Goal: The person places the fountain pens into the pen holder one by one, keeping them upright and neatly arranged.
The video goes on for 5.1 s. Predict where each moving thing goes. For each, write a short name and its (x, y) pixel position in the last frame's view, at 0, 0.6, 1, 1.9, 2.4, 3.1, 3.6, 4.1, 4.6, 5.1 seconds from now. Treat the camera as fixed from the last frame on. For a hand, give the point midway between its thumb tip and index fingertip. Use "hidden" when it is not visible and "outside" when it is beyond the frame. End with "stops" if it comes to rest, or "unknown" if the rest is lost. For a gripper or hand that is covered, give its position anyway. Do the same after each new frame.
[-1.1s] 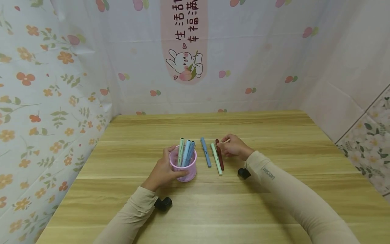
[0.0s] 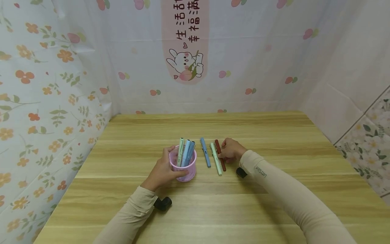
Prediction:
dark red fountain pen: (221, 155) (222, 155) (221, 153) (220, 149) (219, 149) (216, 147) (213, 147) (211, 146) (208, 145) (207, 143)
right hand: (222, 152) (223, 153) (224, 149) (222, 146) (221, 144) (217, 143) (215, 142) (212, 141) (209, 140) (208, 138)

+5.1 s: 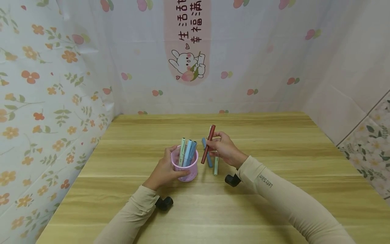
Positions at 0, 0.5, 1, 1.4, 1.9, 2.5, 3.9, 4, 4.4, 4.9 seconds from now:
dark red fountain pen: (208, 144) (208, 142) (206, 141) (202, 143) (193, 156) stops
right hand: (210, 138) (211, 137) (209, 135) (204, 138) (202, 141) (212, 140) (219, 151) (218, 152) (218, 155) (219, 156)

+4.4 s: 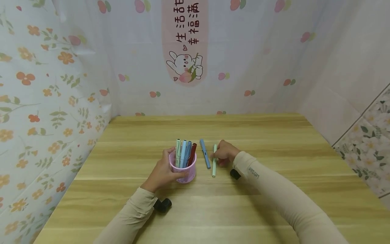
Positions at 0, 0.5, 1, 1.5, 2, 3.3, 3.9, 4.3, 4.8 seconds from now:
pale green fountain pen: (215, 160) (216, 160) (217, 158) (216, 155) (215, 153) (210, 151) (207, 149) (205, 148) (203, 146)
right hand: (216, 156) (217, 157) (217, 156) (217, 152) (218, 147) (212, 145) (210, 143) (209, 141) (207, 141)

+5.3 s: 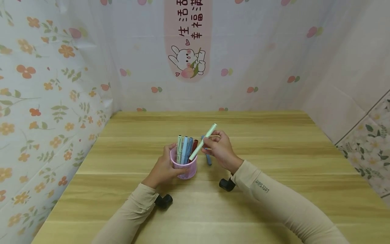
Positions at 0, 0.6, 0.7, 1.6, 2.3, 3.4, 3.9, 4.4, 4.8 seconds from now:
pale green fountain pen: (203, 142) (200, 143) (199, 143) (193, 154) stops
blue fountain pen: (208, 157) (208, 157) (208, 157) (208, 157) (208, 157) (205, 152) (205, 153) (209, 151) (210, 149)
right hand: (209, 136) (204, 139) (203, 140) (204, 140) (208, 138) (208, 145) (208, 151) (211, 148) (212, 145)

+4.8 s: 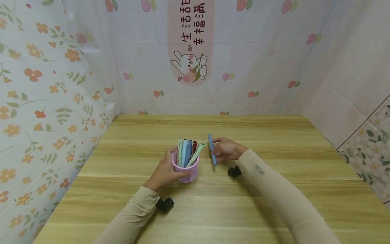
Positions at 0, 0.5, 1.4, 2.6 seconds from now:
blue fountain pen: (212, 150) (213, 146) (209, 143) (196, 138)
right hand: (213, 148) (214, 143) (212, 137) (197, 137)

